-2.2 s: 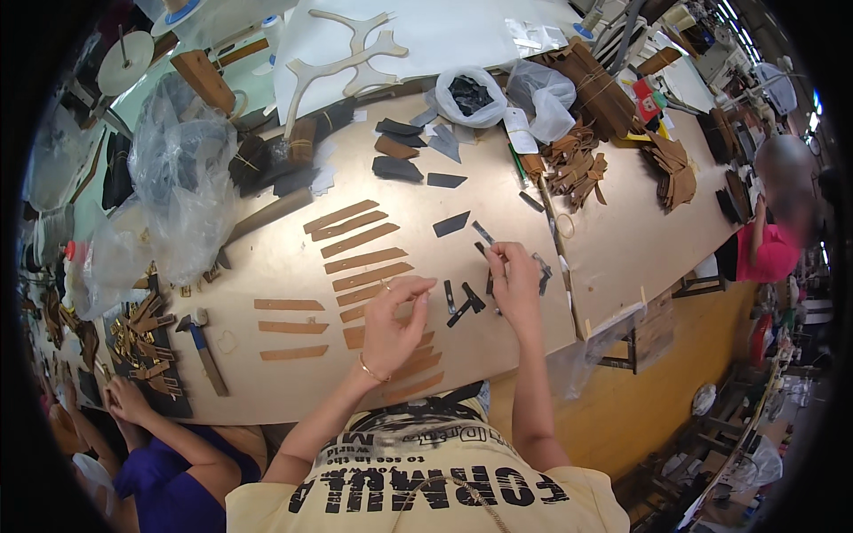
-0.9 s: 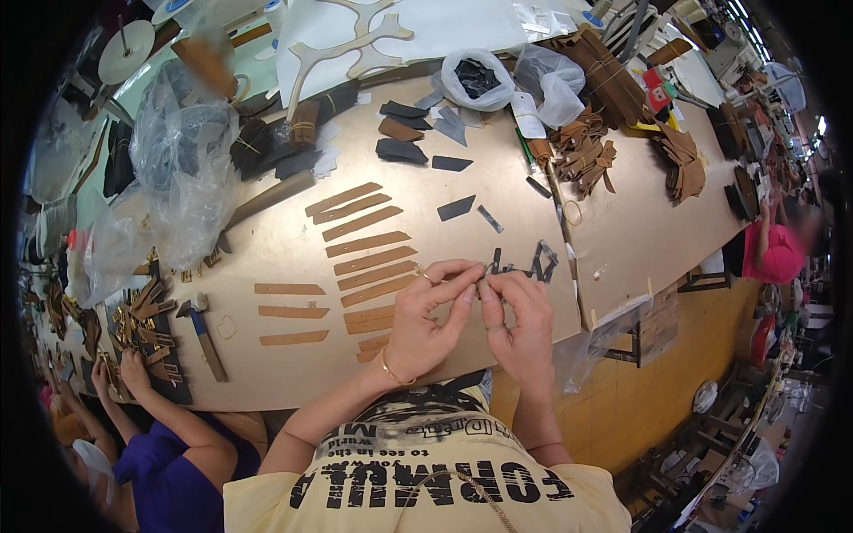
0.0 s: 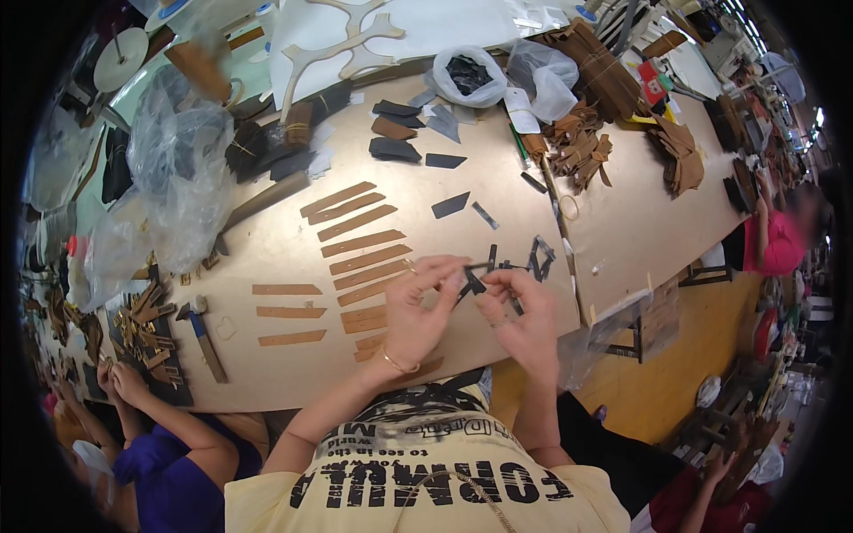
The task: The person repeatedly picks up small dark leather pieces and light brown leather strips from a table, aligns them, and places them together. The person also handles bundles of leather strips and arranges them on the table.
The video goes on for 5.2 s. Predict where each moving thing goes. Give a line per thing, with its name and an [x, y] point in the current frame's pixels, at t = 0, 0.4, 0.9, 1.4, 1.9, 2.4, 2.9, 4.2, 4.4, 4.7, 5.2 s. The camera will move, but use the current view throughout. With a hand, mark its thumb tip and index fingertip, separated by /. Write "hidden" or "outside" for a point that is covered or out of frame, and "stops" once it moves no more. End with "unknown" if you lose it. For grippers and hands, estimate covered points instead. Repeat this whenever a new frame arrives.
small black leather strip: [477, 266] [436, 239] [481, 271] [482, 272] [471, 277] [476, 271] [480, 273] [482, 273] [480, 273] [485, 279] [445, 247]
left hand: [456, 275]/[462, 261] [419, 248]/[424, 239] [464, 278]/[472, 263] [471, 285]/[481, 266] [456, 270]/[467, 262] [466, 280]/[473, 265] [468, 281]/[476, 268] [471, 286]/[480, 269] [471, 287]/[480, 269] [476, 290]/[483, 273] [414, 244]/[424, 237]
right hand: [482, 289]/[488, 283] [506, 278]/[510, 274] [484, 286]/[487, 278] [483, 285]/[484, 278] [486, 288]/[485, 284] [478, 287]/[476, 278] [480, 286]/[479, 280] [486, 288]/[486, 280] [485, 287]/[486, 279] [487, 286]/[489, 282] [508, 296]/[510, 292]

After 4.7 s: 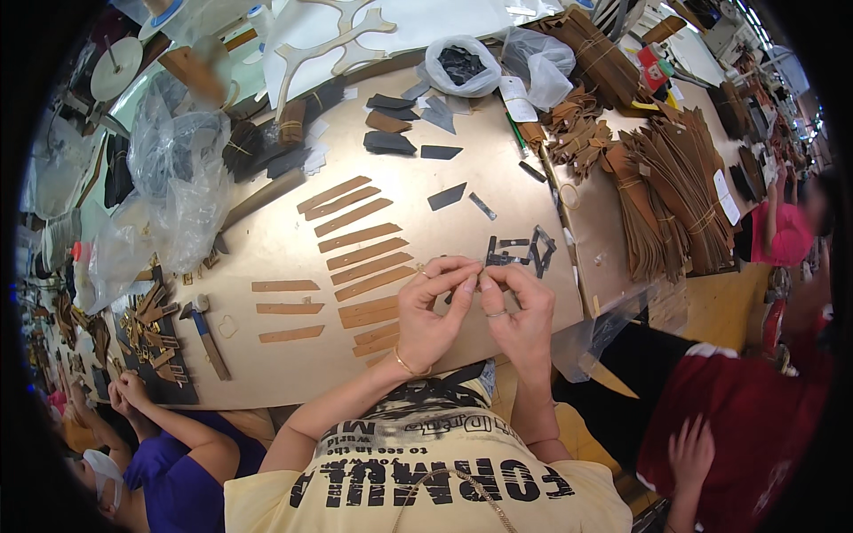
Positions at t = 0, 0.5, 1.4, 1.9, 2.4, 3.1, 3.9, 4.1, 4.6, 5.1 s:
small black leather strip: [481, 270] [440, 239] [490, 225] stops
small black leather strip: [482, 205] [482, 205] [479, 205] [483, 262] [440, 315] [419, 347] [422, 313] [418, 322] [430, 305] [432, 300]
left hand: [472, 283]/[479, 265] [409, 237]/[419, 230] [426, 248]/[427, 237] [462, 273]/[463, 259] [445, 330]/[441, 309] [414, 345]/[430, 345] [421, 332]/[424, 320] [428, 335]/[431, 316] [428, 324]/[439, 298] [430, 322]/[442, 294]
right hand: [483, 278]/[485, 274] [505, 288]/[507, 283] [482, 214]/[490, 211] [480, 274]/[487, 257] [461, 316]/[461, 303] [441, 342]/[443, 336] [436, 332]/[436, 321] [439, 326]/[439, 315] stops

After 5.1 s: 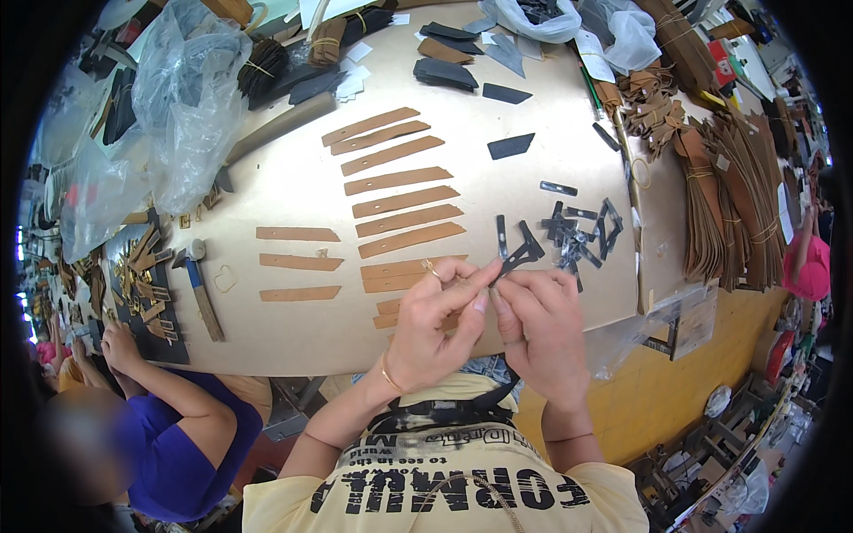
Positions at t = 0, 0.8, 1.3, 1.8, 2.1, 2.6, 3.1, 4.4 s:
left hand: [480, 297]/[501, 263] [484, 294]/[506, 274] [488, 290]/[498, 284] [463, 262]/[470, 275] [471, 254]/[475, 272] [484, 279]/[483, 284] [480, 279]/[480, 272] [494, 281]/[492, 273]
right hand: [497, 301]/[498, 287] [499, 298]/[505, 296] [507, 308]/[510, 304] [602, 329]/[586, 336] [672, 325]/[659, 341] [518, 298]/[527, 271] [510, 286]/[515, 281] [510, 290]/[515, 274]

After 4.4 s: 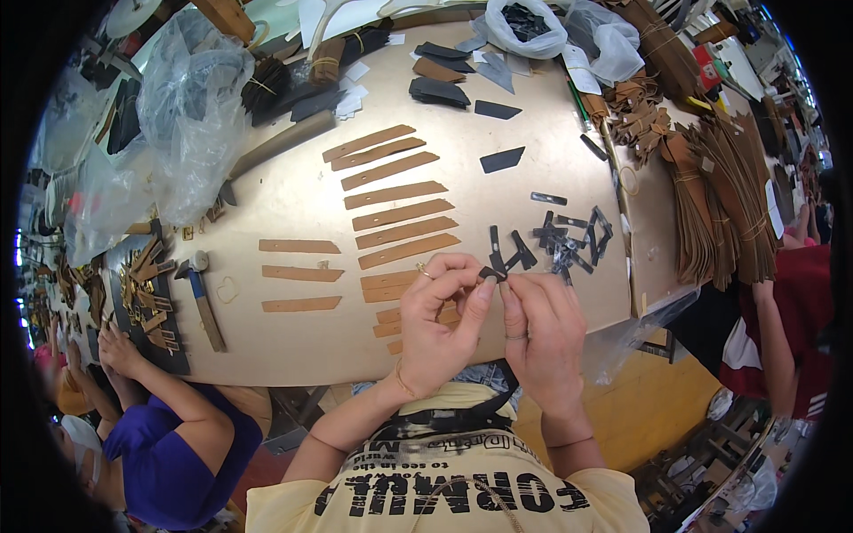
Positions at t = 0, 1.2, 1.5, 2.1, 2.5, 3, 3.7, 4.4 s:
small black leather strip: [493, 274] [463, 271] [475, 285] [444, 265] [466, 276] [482, 349] [457, 297] [531, 234]
left hand: [489, 287]/[486, 280] [459, 281]/[455, 270] [468, 293]/[467, 283] [437, 282]/[437, 273] [462, 294]/[458, 281] [459, 322]/[455, 321] [432, 292]/[442, 279] [430, 299]/[433, 282]
right hand: [504, 295]/[508, 279] [497, 305]/[499, 289] [487, 294]/[489, 279] [518, 287]/[519, 274] [480, 296]/[482, 279] [489, 263]/[492, 251] [475, 296]/[475, 295] [546, 244]/[548, 239]

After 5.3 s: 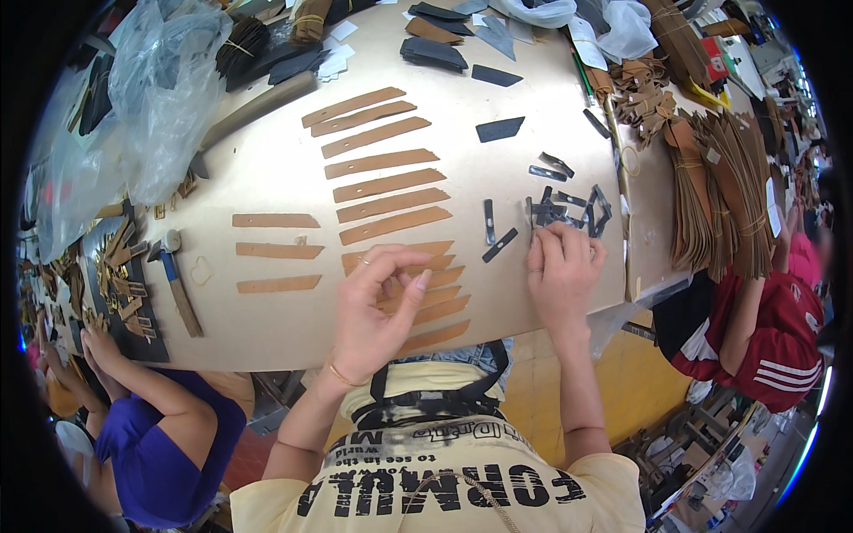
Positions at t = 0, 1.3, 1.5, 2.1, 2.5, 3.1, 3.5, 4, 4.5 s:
small black leather strip: [536, 227] [419, 350] [398, 365] [404, 346] [390, 357] stops
light brown leather strip: [431, 337] [431, 337] [431, 337] [431, 337] [407, 344] stops
left hand: [424, 278]/[425, 262] [421, 370]/[425, 337] [404, 379]/[399, 353] [412, 357]/[401, 345] [380, 360]/[383, 348] [396, 360]/[388, 354] [389, 353]/[382, 351] stops
right hand: [536, 241]/[540, 232] [438, 359]/[432, 334] [430, 368]/[424, 349] [428, 339]/[428, 332] [422, 356]/[422, 346] [420, 354]/[420, 344] stops

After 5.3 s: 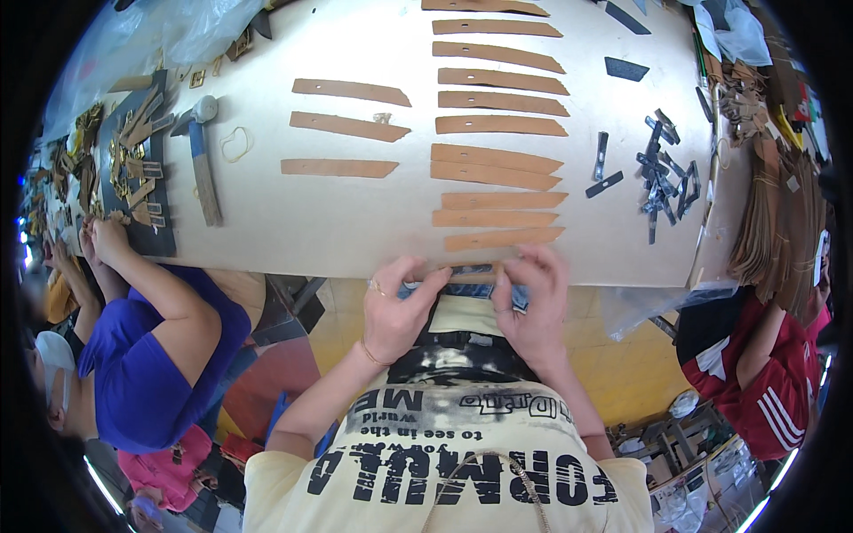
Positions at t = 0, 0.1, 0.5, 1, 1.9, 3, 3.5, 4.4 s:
small black leather strip: [604, 184] [604, 184] [604, 184] [594, 180] [481, 261] [474, 243] [472, 250] [481, 244]
left hand: [432, 282]/[447, 271] [424, 285]/[451, 273] [411, 285]/[433, 265] [485, 255]/[526, 241] [457, 266]/[450, 263] [453, 256]/[443, 259] [448, 262]/[452, 243] [419, 269]/[448, 242]
right hand: [500, 284]/[501, 261] [512, 285]/[492, 266] [562, 258]/[567, 240] [604, 205]/[592, 181] [499, 262]/[509, 234] [497, 239]/[515, 229] [491, 270]/[474, 242] [519, 260]/[502, 233]

